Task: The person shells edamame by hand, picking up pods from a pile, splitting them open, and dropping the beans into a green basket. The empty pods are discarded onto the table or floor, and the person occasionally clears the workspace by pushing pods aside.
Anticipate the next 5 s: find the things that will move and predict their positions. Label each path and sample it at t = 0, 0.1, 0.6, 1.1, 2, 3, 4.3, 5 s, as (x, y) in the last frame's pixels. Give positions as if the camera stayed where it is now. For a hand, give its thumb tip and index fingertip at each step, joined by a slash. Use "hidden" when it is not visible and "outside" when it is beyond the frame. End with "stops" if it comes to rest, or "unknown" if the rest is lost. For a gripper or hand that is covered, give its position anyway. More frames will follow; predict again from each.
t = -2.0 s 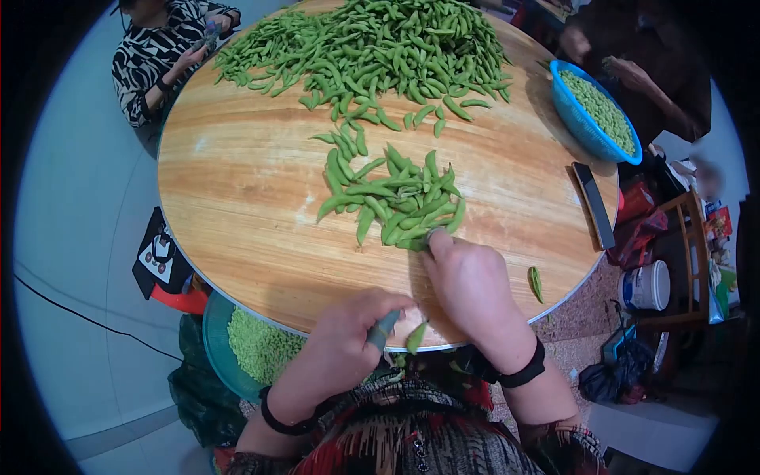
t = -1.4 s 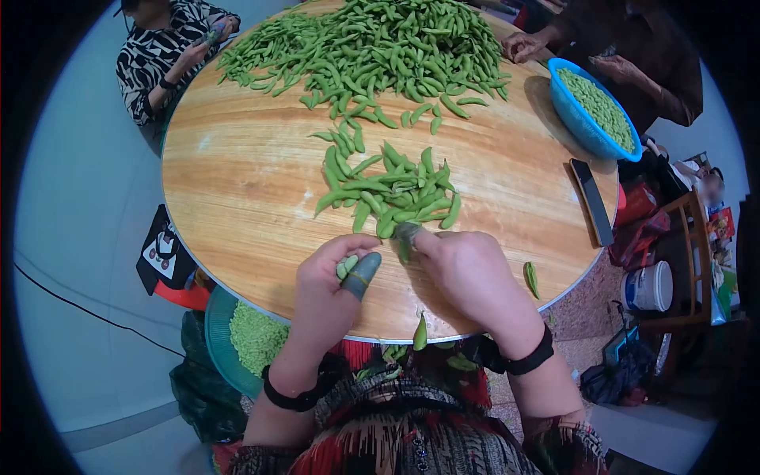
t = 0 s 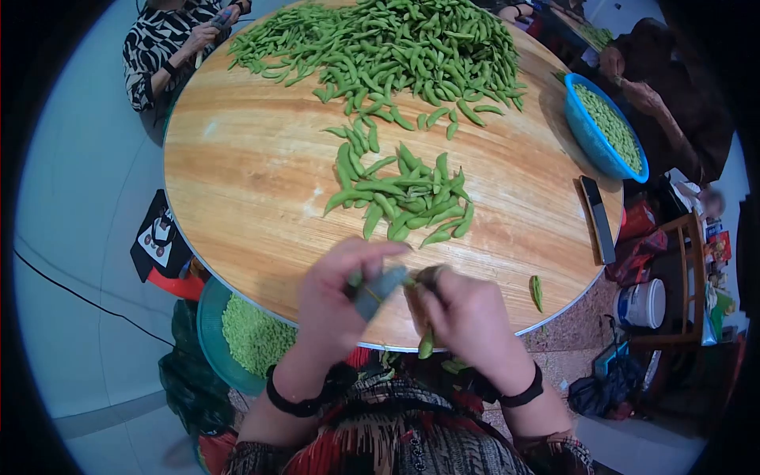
green edamame pod: (408, 281) (425, 267) (415, 281) (417, 280) (399, 380) hidden hidden hidden
green edamame pod: (436, 237) (436, 237) (436, 237) (436, 237) (436, 237) (428, 309) (467, 348) hidden
left hand: (396, 276)/(401, 246) (413, 306)/(428, 273) (409, 293)/(414, 278) (432, 288)/(433, 274) (380, 267)/(385, 253) (417, 301)/(416, 294) (443, 331)/(466, 315) (394, 271)/(403, 236)
right hand: (419, 298)/(425, 284) (438, 278)/(438, 274) (445, 299)/(437, 321) (438, 291)/(431, 299) (414, 361)/(412, 355) (446, 311)/(443, 335) (464, 233)/(477, 224) (447, 234)/(467, 233)

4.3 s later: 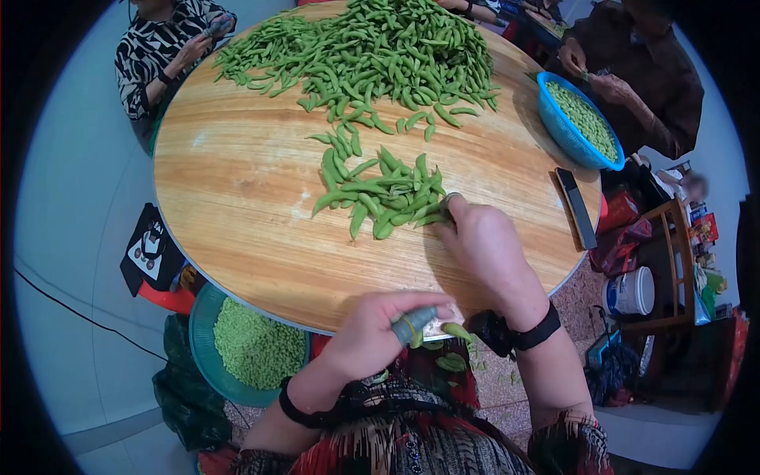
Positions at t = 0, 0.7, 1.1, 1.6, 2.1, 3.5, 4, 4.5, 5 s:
green edamame pod: hidden (430, 218) (402, 275) (395, 288) (405, 274) hidden hidden hidden hidden
green edamame pod: hidden hidden (457, 219) (457, 219) (457, 219) (415, 274) (415, 276) (409, 261) (425, 263)
left hand: (431, 316)/(452, 300) (381, 261)/(387, 229) (388, 264)/(399, 251) (388, 272)/(394, 267) (397, 286)/(402, 244) (403, 272)/(408, 261) (402, 272)/(400, 273) (435, 279)/(422, 264) (424, 285)/(428, 241)
right hand: (445, 225)/(457, 216) (429, 228)/(448, 225) (419, 280)/(421, 306) (406, 284)/(407, 307) (429, 252)/(423, 262) (442, 288)/(434, 306) (446, 283)/(429, 296) (438, 277)/(437, 291) (433, 274)/(437, 270)

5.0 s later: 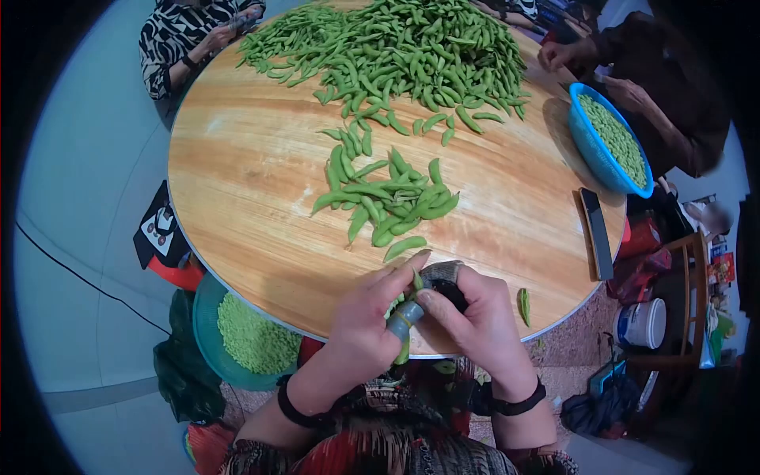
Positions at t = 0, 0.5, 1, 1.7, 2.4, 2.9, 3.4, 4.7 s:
green edamame pod: (417, 281) (399, 301) (392, 291) (394, 292) hidden hidden hidden hidden
green edamame pod: (405, 246) (405, 246) (405, 246) (405, 246) (401, 247) (383, 297) (385, 287) (366, 410)
left hand: (414, 303)/(424, 258) (395, 326)/(416, 279) (392, 306)/(408, 253) (392, 308)/(400, 282) (342, 279)/(355, 269) (376, 290)/(378, 283) (404, 308)/(401, 304) (241, 298)/(235, 278)
right hand: (423, 295)/(430, 290) (408, 314)/(420, 311) (416, 277)/(407, 285) (416, 269)/(418, 286) (418, 262)/(431, 259) (411, 321)/(404, 340) (407, 309)/(402, 327) (395, 344)/(394, 346)

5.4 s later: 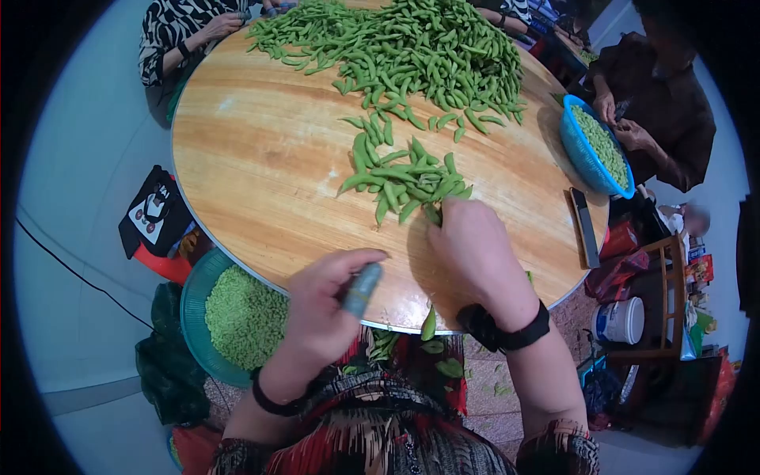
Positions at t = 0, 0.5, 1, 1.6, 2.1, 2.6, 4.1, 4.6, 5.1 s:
green edamame pod: (432, 215) (452, 256) (440, 271) (420, 257) (430, 289) (436, 305) hidden hidden hidden
green edamame pod: hidden hidden hidden hidden hidden hidden (434, 275) (434, 292) (416, 268)
left hand: (365, 275)/(378, 254) (441, 257)/(452, 243) (437, 272)/(434, 269) (377, 291)/(401, 271) (421, 292)/(425, 270) (430, 295)/(429, 288) (432, 266)/(431, 259) (431, 273)/(437, 269) (419, 270)/(424, 253)
right hand: (431, 219)/(452, 224) (466, 257)/(466, 286) (457, 287)/(449, 305) (438, 280)/(440, 277) (446, 286)/(432, 298) (452, 295)/(445, 316) (457, 288)/(451, 313) (450, 290)/(439, 303) (436, 272)/(428, 290)

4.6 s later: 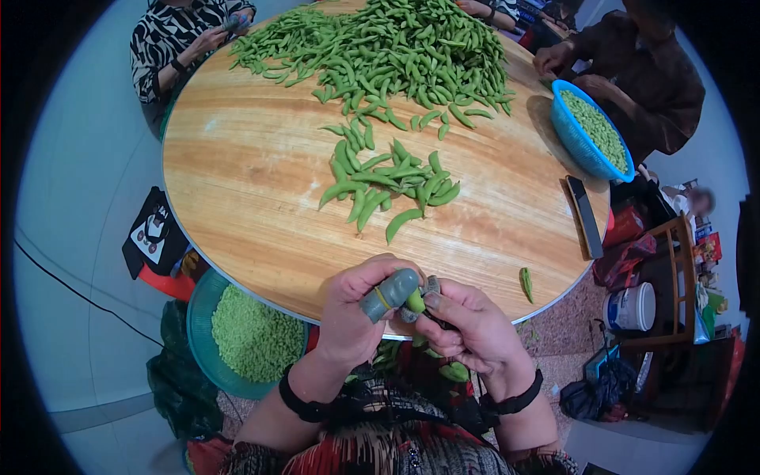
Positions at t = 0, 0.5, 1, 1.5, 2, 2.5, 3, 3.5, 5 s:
green edamame pod: (403, 220) (403, 220) (397, 225) (395, 290) (428, 265) (413, 238) (423, 255) (429, 254) hidden
green edamame pod: (414, 299) (399, 274) (426, 349) hidden hidden hidden hidden hidden hidden
left hand: (408, 280)/(416, 275) (400, 276)/(406, 258) (402, 312)/(424, 295) (394, 278)/(395, 270) (431, 267)/(432, 258) (406, 246)/(406, 215) (421, 266)/(423, 218) (420, 266)/(431, 234) (429, 278)/(443, 259)
right hand: (433, 295)/(421, 309) (420, 277)/(413, 296) (428, 229)/(428, 215) (432, 294)/(427, 322) (446, 273)/(440, 292) (432, 241)/(435, 262) (439, 226)/(430, 232) (438, 230)/(436, 224) (477, 268)/(459, 287)

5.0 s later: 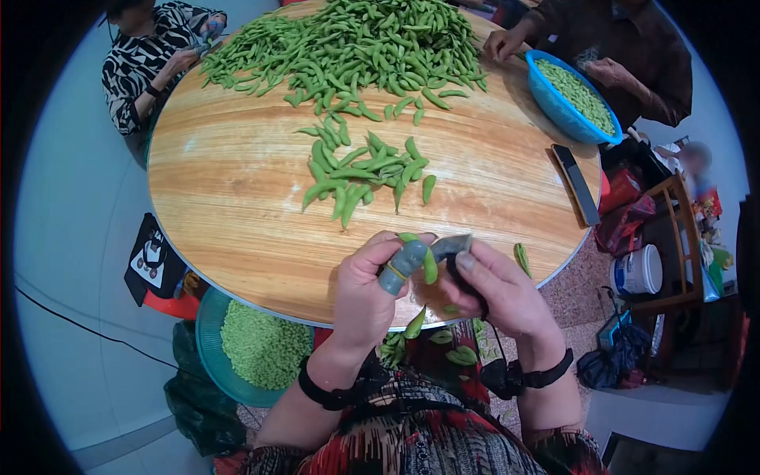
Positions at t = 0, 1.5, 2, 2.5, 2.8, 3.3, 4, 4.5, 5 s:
green edamame pod: (426, 260) (383, 225) (400, 249) (397, 255) (376, 240) (379, 397) hidden hidden hidden
short edamame pod: (429, 188) (429, 188) (429, 188) (429, 188) (429, 188) (429, 188) (406, 253) (415, 268) hidden
left hand: (415, 266)/(427, 245) (385, 237)/(390, 210) (404, 252)/(394, 218) (391, 248)/(392, 227) (388, 246)/(385, 225) (377, 235)/(382, 228) (392, 255)/(391, 241) (408, 272)/(409, 259) (398, 266)/(409, 241)
right hand: (461, 250)/(446, 271) (398, 264)/(413, 262) (411, 219)/(423, 226) (407, 226)/(404, 228) (399, 221)/(401, 218) (443, 205)/(441, 185) (436, 262)/(438, 287) (426, 266)/(425, 284) (420, 167)/(422, 164)

